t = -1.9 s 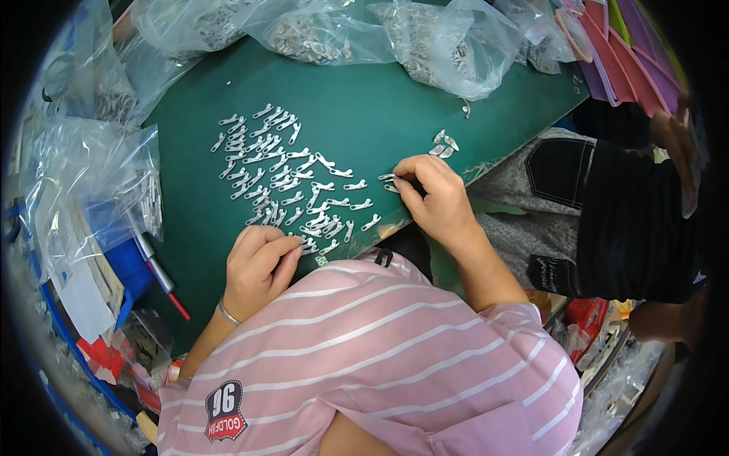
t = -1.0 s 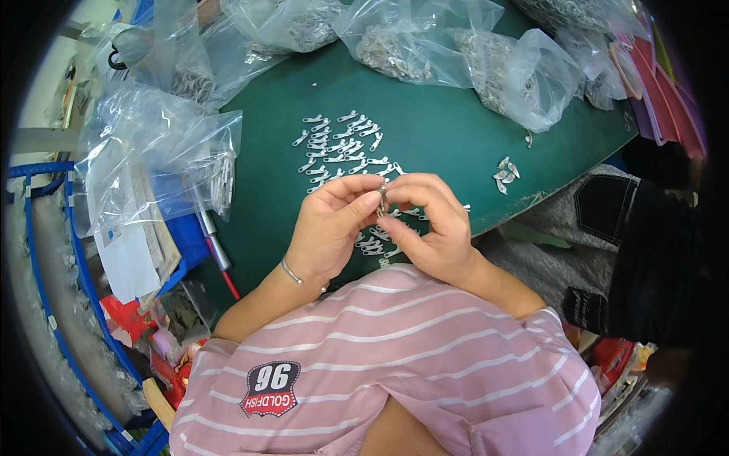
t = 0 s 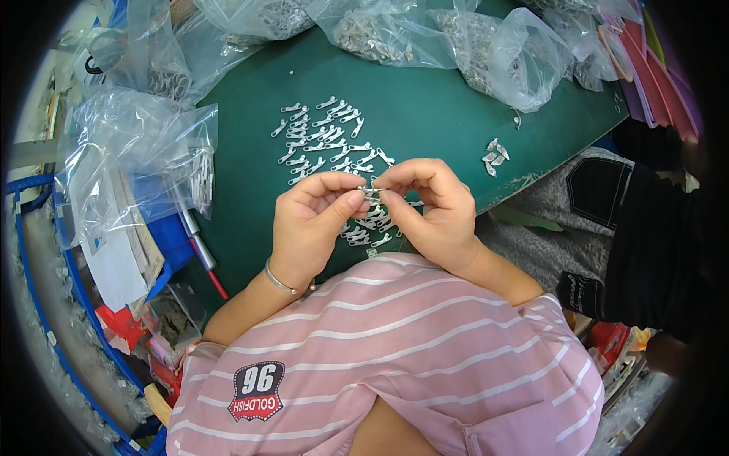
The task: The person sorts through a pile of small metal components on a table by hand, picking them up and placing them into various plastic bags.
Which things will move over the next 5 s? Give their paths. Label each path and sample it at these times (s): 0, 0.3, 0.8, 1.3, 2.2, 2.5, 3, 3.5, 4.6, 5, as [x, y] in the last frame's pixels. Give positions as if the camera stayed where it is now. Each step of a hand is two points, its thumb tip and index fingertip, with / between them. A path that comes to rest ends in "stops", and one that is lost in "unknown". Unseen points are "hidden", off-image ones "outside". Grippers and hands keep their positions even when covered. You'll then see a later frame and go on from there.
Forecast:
silver metal zipper pull: hidden hidden hidden hidden hidden hidden [381, 179] [384, 195] stops
silver metal zipper pull: [371, 192] [373, 190] [376, 194] [367, 200] [373, 203] [351, 188] [369, 204] [379, 209] stops
left hand: [356, 194]/[358, 178] [355, 195]/[357, 182] [360, 200]/[358, 189] [351, 201]/[353, 184] [357, 205]/[360, 190] [332, 191]/[334, 175] [352, 207]/[353, 190] [366, 215]/[364, 192] [366, 215]/[362, 197] [366, 215]/[361, 199]
right hand: [382, 194]/[389, 176] [387, 194]/[393, 176] [391, 197]/[396, 184] [417, 188]/[415, 184] [414, 179]/[408, 175] [397, 195]/[398, 188] [400, 187]/[393, 179] [398, 198]/[400, 182] [403, 206]/[410, 201] [403, 205]/[409, 203]

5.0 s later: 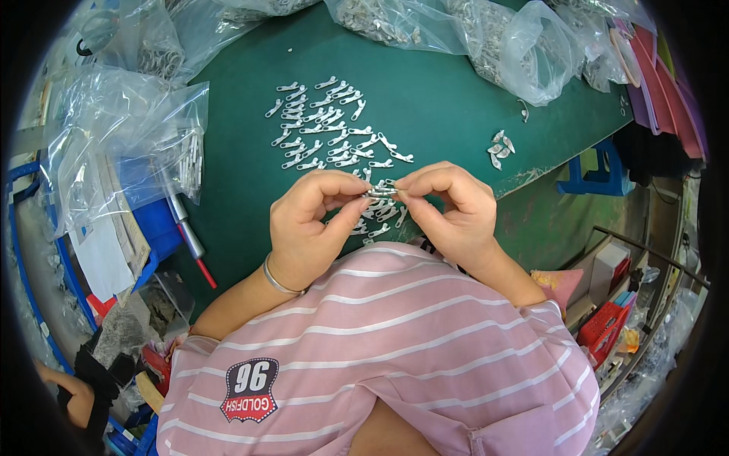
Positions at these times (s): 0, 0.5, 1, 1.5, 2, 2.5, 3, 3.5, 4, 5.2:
silver metal zipper pull: [384, 186] [382, 191] [382, 194] [384, 200] [422, 138] [412, 138] [412, 140] [417, 142] stops
silver metal zipper pull: [379, 194] [380, 196] [380, 197] [378, 200] [368, 198] [368, 198] [356, 186] [369, 183] [451, 181] [451, 181]
left hand: [364, 202]/[359, 185] [361, 203]/[356, 193] [362, 205]/[356, 191] [366, 206]/[363, 186] [360, 202]/[358, 189] [360, 204]/[358, 191] [356, 197]/[345, 173] [364, 195]/[354, 169] [333, 187]/[331, 173] [290, 189]/[289, 183]
right hand: [404, 193]/[411, 192] [405, 199]/[408, 195] [405, 203]/[411, 199] [403, 205]/[408, 203] [430, 145]/[434, 141] [424, 145]/[421, 138] [422, 148]/[415, 137] [381, 194]/[383, 177] [435, 114]/[431, 110] [441, 125]/[441, 121]

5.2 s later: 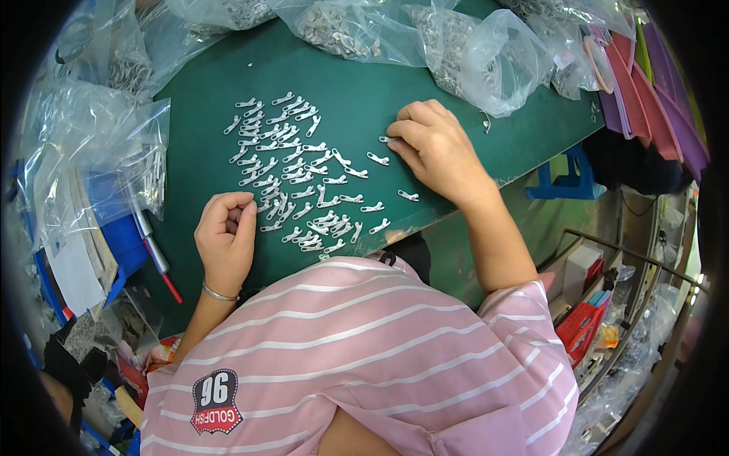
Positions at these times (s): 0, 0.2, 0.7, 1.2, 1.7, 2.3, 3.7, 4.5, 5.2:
silver metal zipper pull: hidden [404, 120] [406, 122] [400, 143] stops
silver metal zipper pull: [386, 139] [395, 138] [403, 144] [407, 155] [405, 155] [402, 154] [405, 157] [405, 146] [406, 149]
right hand: [399, 138]/[399, 134] [410, 132]/[412, 129] [410, 147]/[409, 140] [411, 140]/[405, 135] [402, 159]/[395, 151] [409, 164]/[408, 157] [413, 161]/[414, 153] [420, 153]/[420, 148] [420, 157]/[423, 151]

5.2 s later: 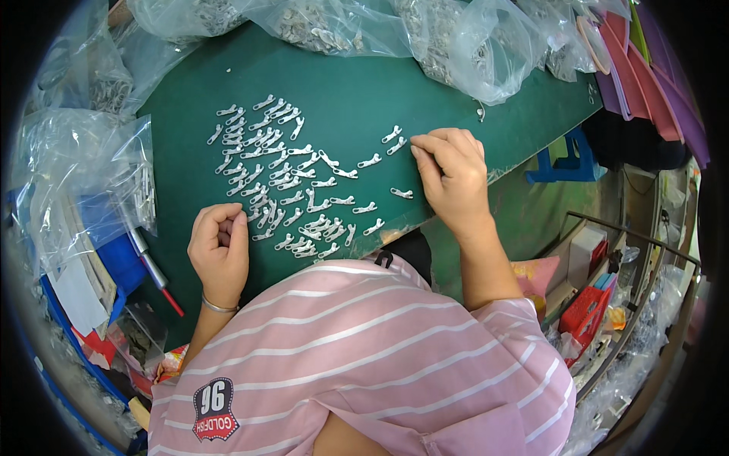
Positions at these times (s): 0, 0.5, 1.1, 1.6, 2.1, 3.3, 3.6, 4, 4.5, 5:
silver metal zipper pull: [401, 193] [399, 177] [399, 158] stops
right hand: [413, 152]/[415, 146] [407, 178]/[409, 173] [413, 160]/[409, 153] [429, 152]/[427, 148] [416, 158]/[415, 153] [390, 173]/[386, 168] [389, 183]/[383, 178] [366, 183]/[363, 177] [352, 162]/[341, 158] [366, 148]/[358, 144]

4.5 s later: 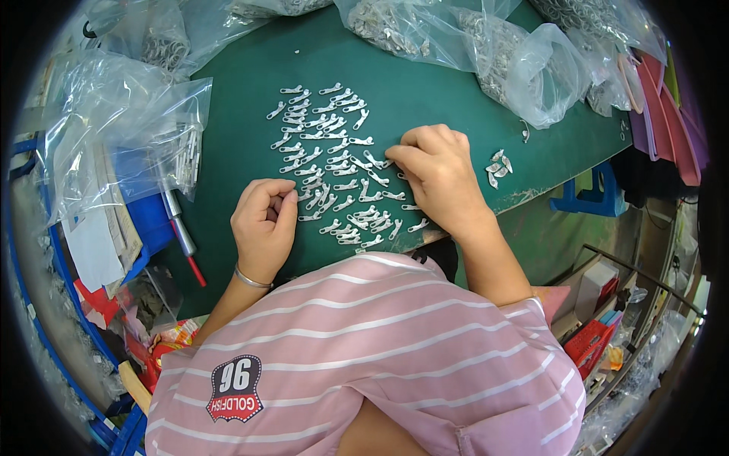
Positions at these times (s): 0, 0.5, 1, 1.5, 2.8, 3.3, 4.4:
silver metal zipper pull: [374, 160] [374, 160] [374, 160] [373, 161] [349, 206] hidden [369, 206]
left hand: [290, 193]/[289, 186] [291, 193]/[289, 186] [330, 186]/[332, 176] [366, 167]/[369, 159] [337, 206]/[339, 196] [347, 207]/[351, 186] [354, 209]/[353, 194]
right hand: [404, 161]/[396, 155] [420, 150]/[414, 145] [475, 149]/[474, 142] [485, 163]/[487, 156] [363, 214]/[363, 203] [354, 222]/[354, 209] [384, 213]/[388, 199]

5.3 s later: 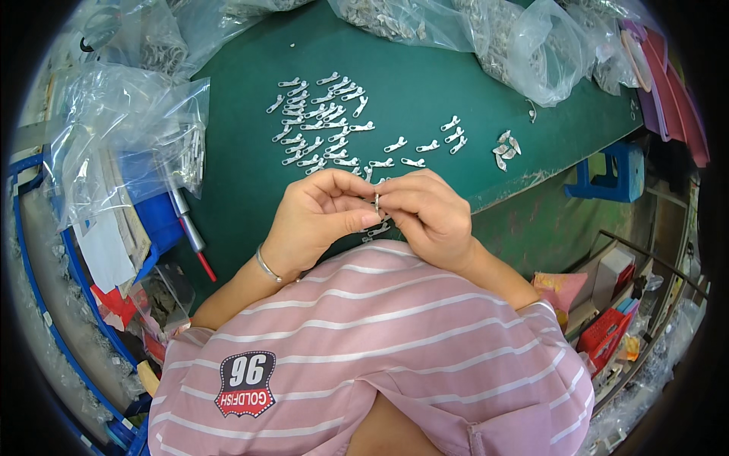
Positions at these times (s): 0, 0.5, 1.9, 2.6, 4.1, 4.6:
silver metal zipper pull: [395, 145] [395, 145] hidden [375, 164] [365, 176] hidden
silver metal zipper pull: [377, 202] [374, 196] [353, 176] [369, 183] [361, 177] [352, 162]
left hand: [370, 209]/[368, 192] [364, 200]/[362, 183] [341, 186]/[324, 155] [355, 192]/[344, 168] [352, 183]/[352, 169] [347, 165]/[348, 152]
right hand: [387, 203]/[384, 197] [386, 200]/[388, 188] [398, 149]/[387, 139] [384, 166]/[376, 151] [379, 184]/[374, 175] [405, 133]/[406, 125]

